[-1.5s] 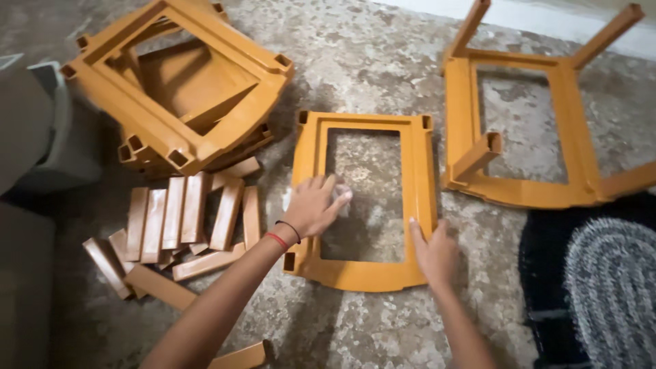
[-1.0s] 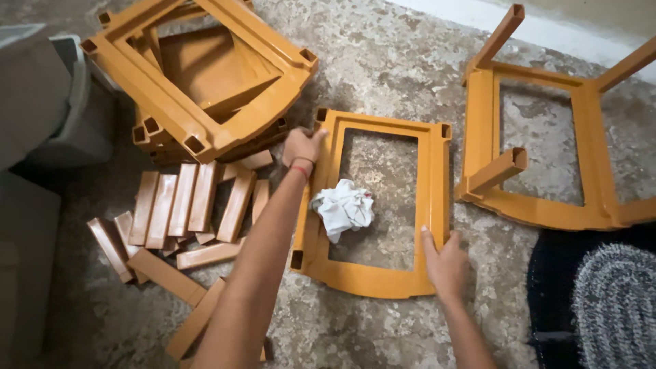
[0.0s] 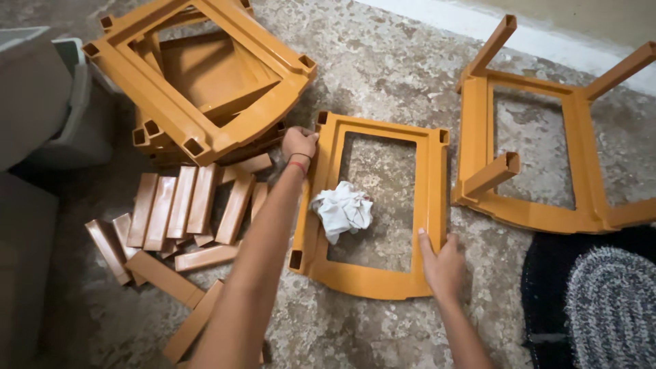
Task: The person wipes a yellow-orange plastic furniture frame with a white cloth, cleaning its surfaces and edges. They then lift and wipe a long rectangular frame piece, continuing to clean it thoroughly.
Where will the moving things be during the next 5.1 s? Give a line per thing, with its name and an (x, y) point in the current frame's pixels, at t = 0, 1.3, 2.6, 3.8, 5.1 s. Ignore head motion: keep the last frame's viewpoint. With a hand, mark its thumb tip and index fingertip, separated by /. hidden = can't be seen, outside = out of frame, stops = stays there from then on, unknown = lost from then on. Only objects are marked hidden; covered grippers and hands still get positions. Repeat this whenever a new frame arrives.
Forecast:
white cloth: (343, 210) (329, 148) (441, 212) (403, 184) (377, 100)
orange rectangular plastic frame: (372, 206) (372, 206) (389, 247) (400, 213) (406, 206)
left hand: (318, 135)/(313, 135) (316, 165)/(312, 144) (450, 246)/(444, 210) (411, 215)/(408, 164) (403, 97)/(391, 100)
right hand: (422, 232)/(444, 237) (439, 250)/(432, 241) (470, 277)/(466, 259) (509, 272)/(485, 269) (537, 266)/(501, 270)

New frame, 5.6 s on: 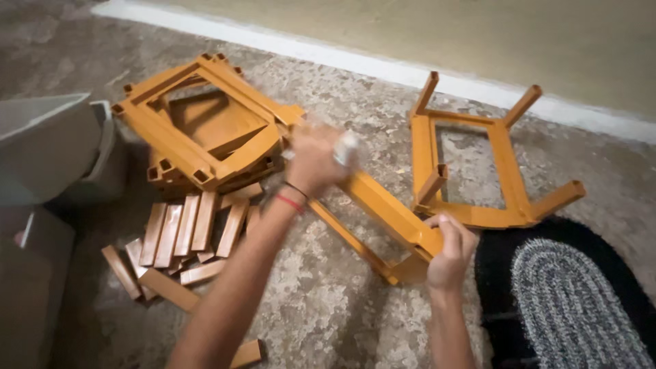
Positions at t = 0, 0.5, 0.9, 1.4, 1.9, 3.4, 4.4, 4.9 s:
white cloth: (343, 150) (404, 209) (348, 155) (318, 122) (360, 165) (330, 129) (414, 209) (398, 190)
orange rectangular plastic frame: (369, 205) (353, 198) (357, 207) (355, 201) (358, 199) (359, 199) (354, 191) (354, 192)
left hand: (356, 149)/(345, 148) (409, 209)/(402, 199) (361, 156)/(350, 152) (334, 118)/(334, 109) (371, 175)/(368, 161) (340, 127)/(337, 115) (418, 219)/(415, 198) (400, 190)/(403, 176)
right hand: (444, 220)/(427, 229) (438, 223)/(423, 227) (439, 220)/(424, 231) (434, 216)/(421, 229) (432, 218)/(420, 229) (442, 207)/(425, 219) (442, 208)/(421, 210) (439, 204)/(424, 213)

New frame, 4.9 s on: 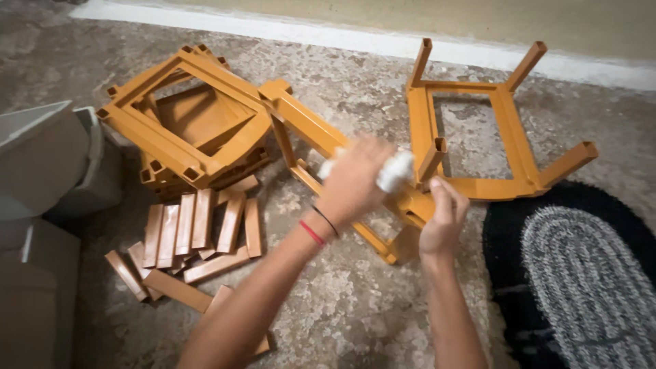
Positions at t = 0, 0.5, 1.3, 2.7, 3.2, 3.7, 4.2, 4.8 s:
white cloth: (393, 170) (353, 142) (388, 172) (308, 109) (370, 154) (397, 179) (346, 134) (368, 153)
orange rectangular plastic frame: (346, 176) (354, 183) (345, 178) (345, 177) (341, 174) (334, 166) (351, 173) (340, 167)
left hand: (395, 169)/(397, 154) (366, 151)/(357, 134) (386, 176)/(383, 159) (320, 117)/(309, 109) (378, 164)/(368, 142) (395, 182)/(387, 169) (363, 141)/(347, 136) (375, 165)/(370, 145)
right hand: (438, 182)/(423, 192) (438, 183)/(421, 197) (436, 188)/(418, 192) (429, 187)/(416, 200) (430, 184)/(419, 195) (425, 187)/(408, 197) (428, 182)/(413, 197) (429, 180)/(413, 196)

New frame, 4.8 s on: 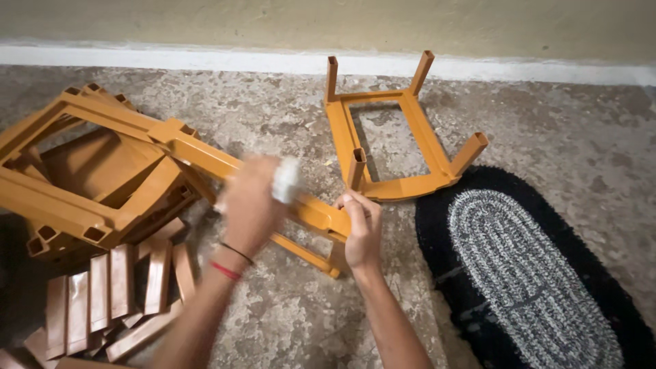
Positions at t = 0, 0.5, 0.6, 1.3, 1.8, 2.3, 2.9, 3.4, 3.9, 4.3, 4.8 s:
white cloth: (285, 180) (217, 148) (252, 168) (283, 174) (224, 138) (229, 140) (326, 205) (238, 148) (222, 135) (302, 180) (298, 165)
orange rectangular plastic frame: (258, 200) (263, 208) (263, 210) (259, 203) (271, 204) (272, 206) (268, 201) (267, 207) (269, 205) (262, 204) (260, 195)
left hand: (294, 191)/(285, 172) (230, 145)/(215, 140) (268, 171)/(254, 168) (290, 182)/(280, 166) (239, 151)/(223, 138) (244, 148)/(235, 146) (327, 213)/(324, 197) (248, 153)/(245, 151) (235, 128)/(228, 137) (310, 177)/(293, 176) (311, 170)/(296, 162)
right hand: (348, 197)/(337, 214) (347, 201)/(338, 219) (347, 200)/(338, 218) (352, 198)/(339, 211) (353, 195)/(344, 211) (354, 196)/(344, 210) (355, 202)/(340, 195) (348, 199)/(339, 213) (349, 199)/(339, 213) (346, 192)/(336, 202) (407, 324)/(394, 247)

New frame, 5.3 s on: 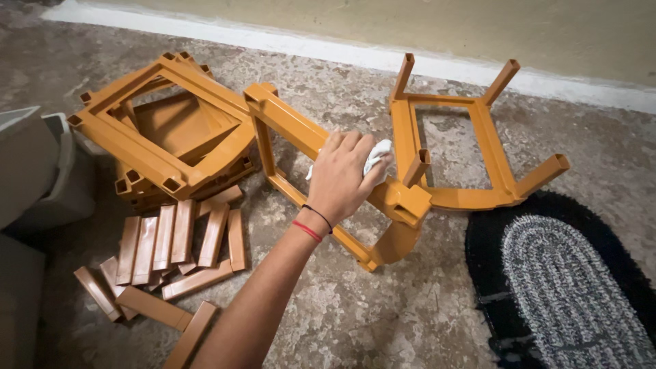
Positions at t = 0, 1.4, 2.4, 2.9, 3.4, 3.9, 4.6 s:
white cloth: (375, 156) (317, 104) (431, 193) (415, 209) (328, 146) (278, 95) (273, 102)
orange rectangular plastic frame: (333, 177) (338, 182) (310, 182) (313, 182) (331, 188) (327, 183) (324, 186)
left hand: (388, 161)/(370, 152) (315, 89)/(324, 105) (427, 198)/(419, 186) (395, 198)/(390, 179) (334, 142)/(339, 138) (278, 82)/(280, 83) (278, 93)/(277, 100)
right hand: (502, 310)/(485, 237) (442, 203)/(414, 193) (410, 217)/(411, 211) (417, 218)/(413, 203) (434, 221)/(410, 212) (433, 217)/(408, 208) (423, 221)/(405, 216)

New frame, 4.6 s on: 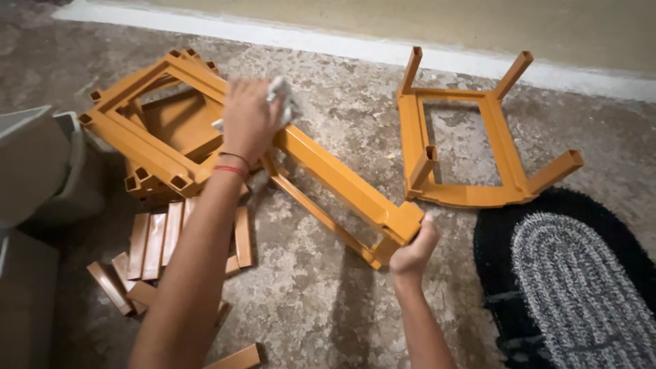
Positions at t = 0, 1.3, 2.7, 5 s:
white cloth: (279, 100) (330, 129) (354, 165) (381, 175)
orange rectangular plastic frame: (330, 184) (344, 184) (333, 180) (333, 176)
left hand: (283, 92)/(283, 99) (328, 130)/(332, 130) (341, 161)/(329, 154) (378, 187)/(375, 176)

